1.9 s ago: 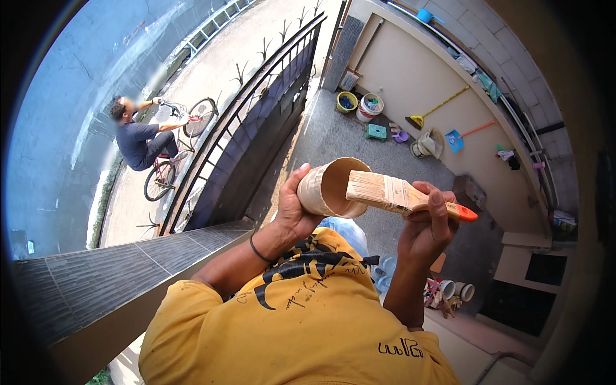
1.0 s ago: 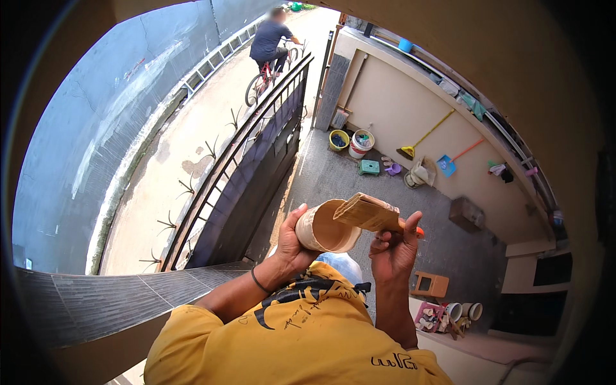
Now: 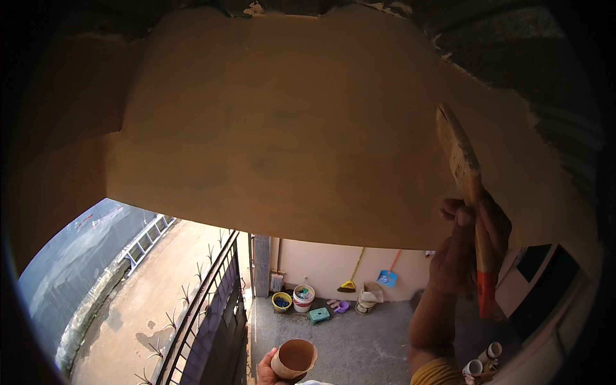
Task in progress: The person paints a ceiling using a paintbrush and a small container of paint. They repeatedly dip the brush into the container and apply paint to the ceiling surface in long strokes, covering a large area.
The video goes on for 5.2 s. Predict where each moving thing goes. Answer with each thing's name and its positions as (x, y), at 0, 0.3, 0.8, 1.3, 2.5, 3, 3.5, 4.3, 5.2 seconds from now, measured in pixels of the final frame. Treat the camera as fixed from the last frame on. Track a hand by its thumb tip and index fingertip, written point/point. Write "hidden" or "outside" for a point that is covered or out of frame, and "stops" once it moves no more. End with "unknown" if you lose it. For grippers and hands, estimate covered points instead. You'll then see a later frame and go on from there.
paintbrush with orange-tipped handle: (475, 197) (396, 92) (366, 66) (354, 74) (447, 58) (423, 29) (438, 34) (430, 102) (376, 88)
right hand: (460, 215)/(477, 196) (398, 107)/(391, 76) (373, 80)/(354, 52) (364, 82)/(342, 60) (443, 56)/(450, 43) (418, 22)/(427, 17) (429, 30)/(437, 26) (430, 107)/(425, 83) (389, 100)/(371, 76)

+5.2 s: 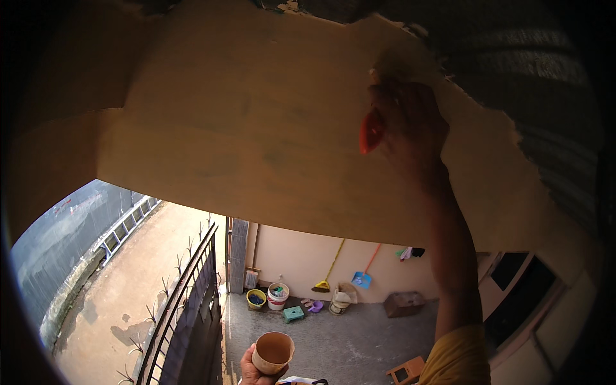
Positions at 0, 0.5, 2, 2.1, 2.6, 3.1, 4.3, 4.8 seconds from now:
paintbrush with orange-tipped handle: (381, 98) (424, 66) (376, 253) (372, 281) (351, 326) (335, 328) hidden (267, 338)
small beige paint container: (273, 352) (276, 353) (271, 351) (268, 340) (276, 346) (282, 347) (288, 352) (294, 337)
left hand: (253, 348)/(266, 344) (255, 347)/(270, 345) (249, 344)/(267, 341) (251, 339)/(268, 335) (254, 336)/(272, 333) (259, 338)/(277, 334) (262, 340)/(272, 343) (237, 340)/(245, 348)
right hand: (390, 109)/(380, 87) (418, 68)/(422, 62) (371, 264)/(375, 256) (377, 294)/(389, 283) (348, 321)/(349, 320) (337, 323)/(333, 324) (292, 336)/(283, 335) (301, 329)/(281, 327)

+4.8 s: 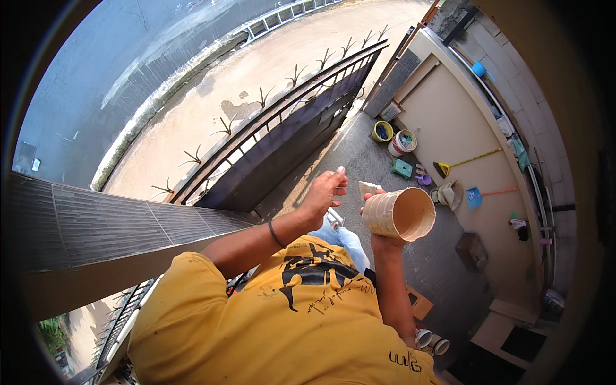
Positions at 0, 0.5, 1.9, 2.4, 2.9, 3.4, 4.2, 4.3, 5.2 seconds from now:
paintbrush with orange-tipped handle: (373, 193) (390, 186) (367, 153) (366, 151) (349, 142) (345, 137) (376, 171) (376, 170) (343, 146)
small beige paint container: (398, 214) (422, 200) (404, 157) (404, 150) (387, 134) (382, 132) (408, 171) (408, 170) (375, 136)
left hand: (340, 172)/(342, 184) (254, 277)/(243, 272) (233, 272)/(233, 280) (233, 271)/(233, 279) (229, 268)/(230, 276) (230, 266)/(231, 275) (233, 264)/(233, 272) (232, 263)/(232, 272) (236, 260)/(235, 266)
right hand: (413, 213)/(396, 192) (435, 197)/(418, 178) (411, 151)/(391, 140) (408, 144)/(389, 135) (389, 131)/(366, 125) (385, 126)/(362, 120) (417, 168)/(396, 156) (418, 168)/(397, 156) (384, 132)/(356, 126)

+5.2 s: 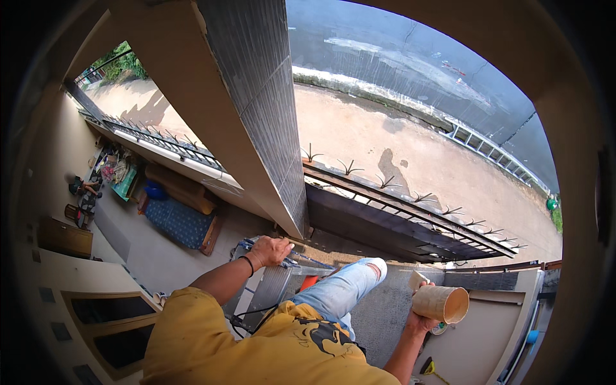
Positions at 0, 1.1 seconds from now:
paintbrush with orange-tipped handle: (423, 285) (417, 259)
small beige paint container: (441, 303) (435, 280)
left hand: (291, 247)/(283, 247) (289, 278)/(281, 253)
right hand: (448, 308)/(441, 285) (441, 280)/(435, 259)

